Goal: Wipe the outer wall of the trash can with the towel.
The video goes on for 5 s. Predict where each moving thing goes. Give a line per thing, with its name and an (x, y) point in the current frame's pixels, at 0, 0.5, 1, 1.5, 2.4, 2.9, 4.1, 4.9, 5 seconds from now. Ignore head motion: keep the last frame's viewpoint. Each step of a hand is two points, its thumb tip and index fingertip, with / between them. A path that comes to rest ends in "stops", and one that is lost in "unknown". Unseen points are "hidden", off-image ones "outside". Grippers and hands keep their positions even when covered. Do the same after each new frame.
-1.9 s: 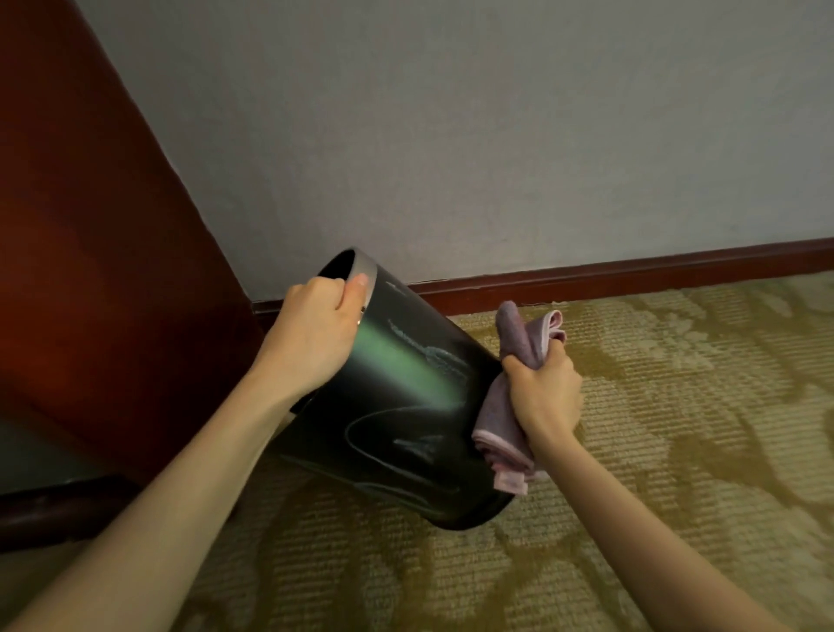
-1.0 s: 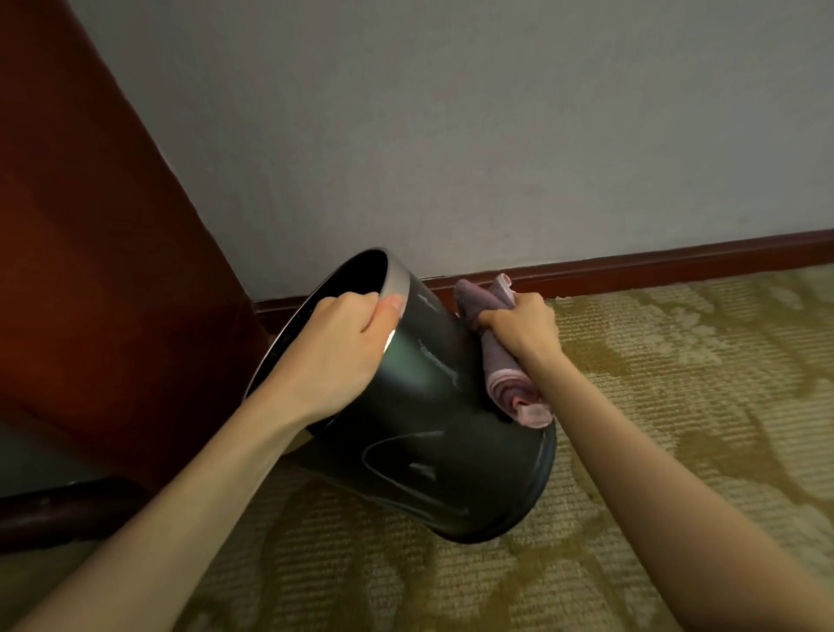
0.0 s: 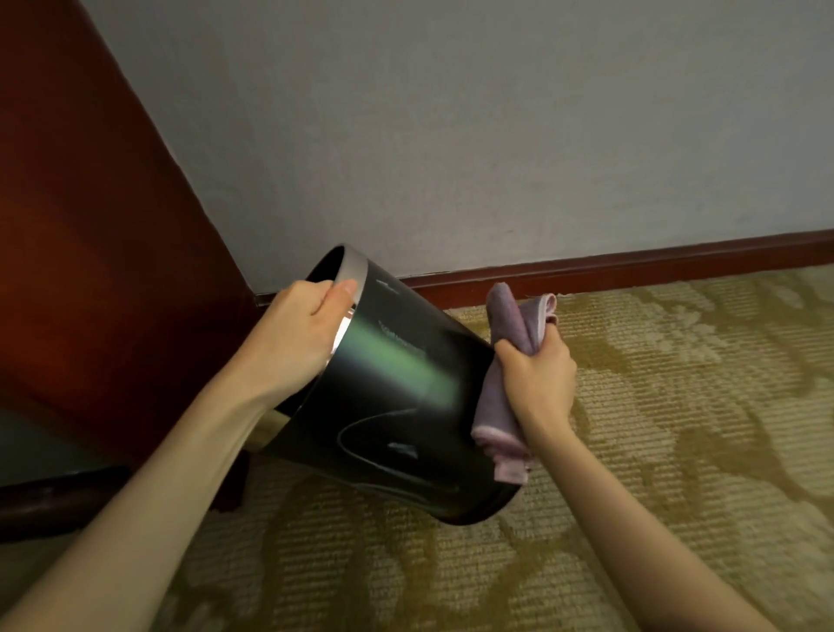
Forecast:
folded purple towel: (512, 378) (505, 352) (441, 403) (420, 336) (411, 326) (418, 356) (402, 321) (386, 301) (381, 292)
left hand: (354, 274)/(328, 328) (328, 276)/(324, 322) (334, 261)/(322, 307) (339, 275)/(324, 323) (342, 258)/(329, 307) (367, 261)/(351, 318) (351, 264)/(327, 316) (346, 263)/(338, 319) (340, 265)/(331, 317)
right hand: (500, 342)/(515, 339) (494, 317)/(507, 314) (420, 397)/(456, 377) (402, 295)/(426, 289) (389, 294)/(419, 284) (400, 320)/(430, 312) (380, 288)/(411, 273) (366, 253)/(395, 243) (361, 238)/(390, 234)

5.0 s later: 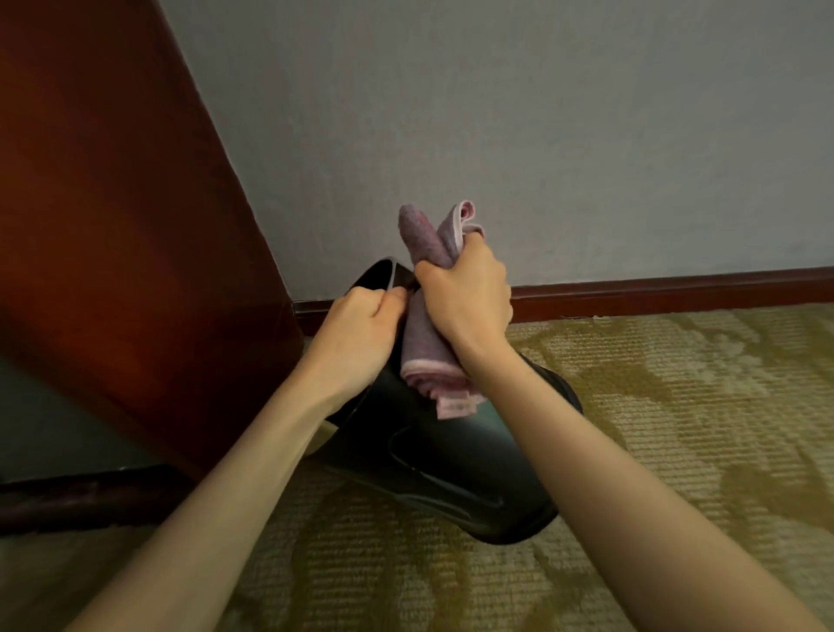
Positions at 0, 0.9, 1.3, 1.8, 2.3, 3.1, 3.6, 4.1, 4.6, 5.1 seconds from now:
black trash can with silver rim: (433, 408) (451, 406) (455, 406) (452, 404) (454, 404) (459, 410) (470, 415) (468, 404) (441, 405) (451, 418)
folded purple towel: (437, 309) (502, 318) (484, 373) (495, 311) (498, 312) (500, 338) (526, 337) (497, 324) (429, 363) (490, 345)
left hand: (400, 281)/(391, 333) (455, 267)/(440, 312) (454, 266)/(451, 317) (465, 276)/(461, 324) (458, 270)/(452, 321) (438, 272)/(422, 325) (485, 307)/(462, 366) (443, 265)/(424, 312) (390, 283)/(397, 311) (441, 299)/(429, 354)
right hand: (421, 255)/(449, 252) (490, 276)/(516, 266) (461, 348)/(502, 328) (482, 261)/(500, 256) (485, 267)/(513, 259) (488, 296)/(517, 286) (503, 298)/(530, 300) (491, 280)/(518, 275) (401, 348)/(438, 333) (482, 292)/(507, 288)

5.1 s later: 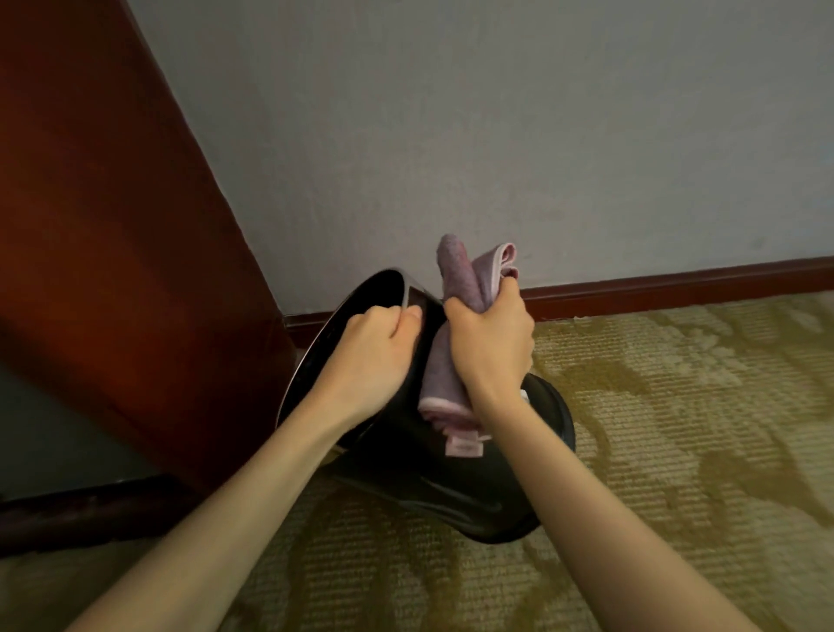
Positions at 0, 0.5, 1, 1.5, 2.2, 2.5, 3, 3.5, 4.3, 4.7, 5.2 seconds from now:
black trash can with silver rim: (426, 410) (437, 408) (457, 414) (482, 433) (561, 471) (555, 470) (510, 463) (407, 408) (394, 409) (398, 408) (407, 408)
folded purple towel: (463, 343) (494, 327) (529, 343) (575, 403) (716, 481) (683, 500) (675, 480) (499, 434) (499, 352) (472, 384) (470, 366)
left hand: (414, 302)/(404, 353) (453, 322)/(436, 375) (482, 316)/(462, 367) (538, 333)/(515, 383) (671, 508)/(631, 485) (549, 511)/(501, 492) (573, 400)/(519, 439) (376, 292)/(353, 337) (329, 300)/(313, 358) (333, 296)/(319, 346) (359, 300)/(336, 355)
right hand: (452, 295)/(475, 290) (471, 290)/(487, 293) (522, 302)/(534, 297) (575, 360)/(590, 355) (716, 439)/(720, 430) (686, 457)/(698, 460) (676, 434)/(687, 430) (486, 402)/(519, 377) (483, 314)/(502, 314) (459, 353)/(484, 347) (454, 321)/(474, 317)

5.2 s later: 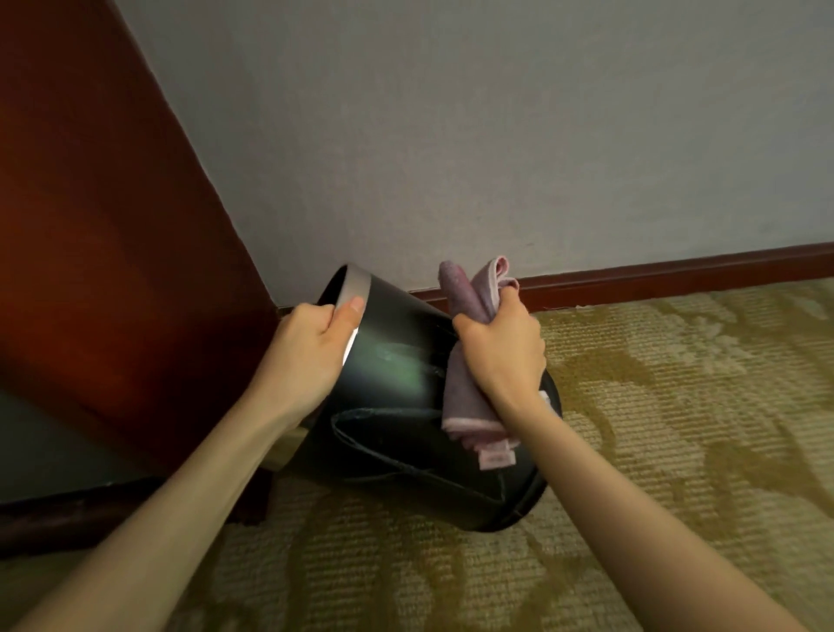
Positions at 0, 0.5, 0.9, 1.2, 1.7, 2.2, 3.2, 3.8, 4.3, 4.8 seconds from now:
black trash can with silver rim: (410, 407) (415, 407) (415, 406) (417, 404) (434, 406) (418, 405) (418, 407) stops
folded purple towel: (476, 361) (481, 341) (448, 389) (462, 368) (489, 332) (434, 372) (455, 316) (431, 362) (423, 351) (446, 319)
left hand: (357, 293)/(334, 351) (359, 298)/(332, 355) (362, 287)/(335, 335) (369, 289)/(344, 341) (408, 297)/(371, 351) (361, 285)/(332, 335) (384, 298)/(355, 352) (373, 290)/(350, 339) (370, 299)/(348, 348) (397, 309)/(371, 357)
right hand: (458, 313)/(479, 309) (462, 297)/(482, 291) (423, 368)/(453, 353) (443, 326)/(469, 314) (469, 288)/(480, 284) (409, 351)/(442, 340) (433, 270)/(448, 266) (402, 336)/(438, 326) (402, 300)/(431, 292) (430, 264)/(449, 257)

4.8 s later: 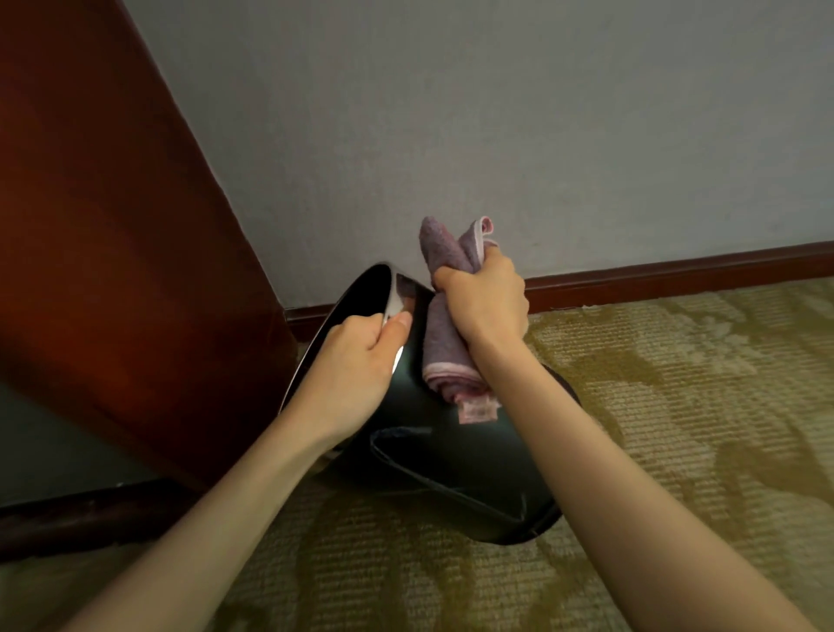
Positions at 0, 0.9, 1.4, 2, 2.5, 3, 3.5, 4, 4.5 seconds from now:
black trash can with silver rim: (427, 413) (432, 417) (424, 423) (430, 402) (437, 401) (488, 404) (569, 423) (585, 433) (493, 448)
folded purple towel: (455, 319) (452, 359) (453, 325) (442, 352) (560, 397) (640, 445) (710, 482) (683, 505) (641, 465)
left hand: (407, 309)/(382, 357) (410, 310)/(413, 371) (401, 319)/(428, 361) (398, 282)/(417, 323) (390, 277)/(401, 286) (547, 302)/(552, 338) (705, 412)/(671, 412) (696, 480)/(608, 446) (491, 296)/(457, 352)
right hand: (438, 264)/(457, 257) (435, 307)/(467, 295) (437, 273)/(457, 266) (423, 317)/(451, 305) (549, 365)/(575, 362) (635, 406)/(651, 405) (712, 436)/(721, 424) (682, 462)/(690, 450) (633, 422)/(638, 410)

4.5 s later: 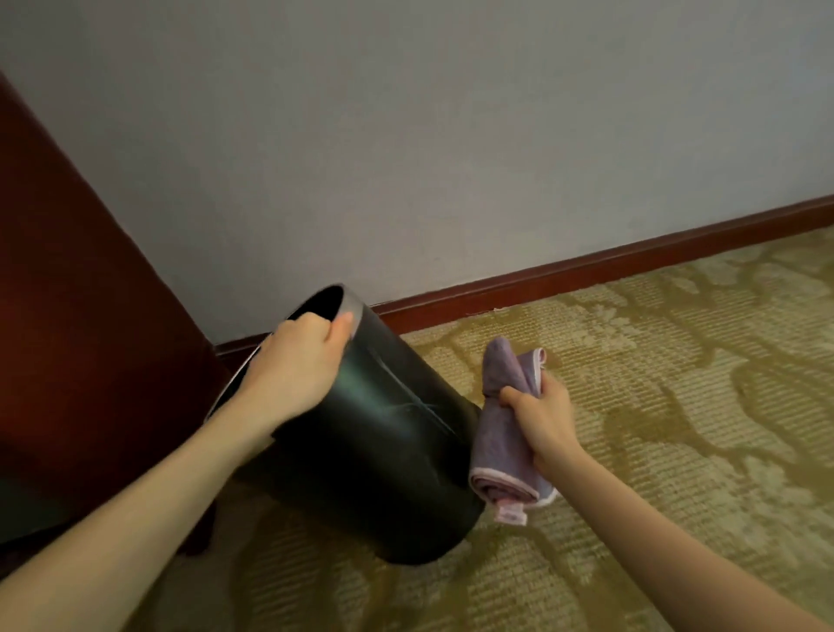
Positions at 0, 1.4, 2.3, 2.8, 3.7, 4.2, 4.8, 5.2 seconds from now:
black trash can with silver rim: (362, 427) (329, 410) (318, 414) (322, 424) (314, 418) (325, 416) (329, 418) (309, 427)
folded purple towel: (509, 430) (449, 380) (357, 406) (408, 362) (336, 390) (377, 350) (344, 396) (349, 368)
left hand: (346, 302)/(328, 352) (287, 292)/(273, 338) (275, 292)/(266, 332) (280, 313)/(260, 357) (262, 302)/(253, 343) (288, 299)/(277, 343) (279, 302)/(274, 344) (289, 318)/(280, 360)
right hand: (499, 395)/(506, 385) (426, 347)/(442, 346) (337, 379)/(360, 354) (383, 326)/(400, 324) (313, 359)/(339, 338) (352, 310)/(371, 298) (322, 370)/(353, 353) (321, 327)/(346, 307)

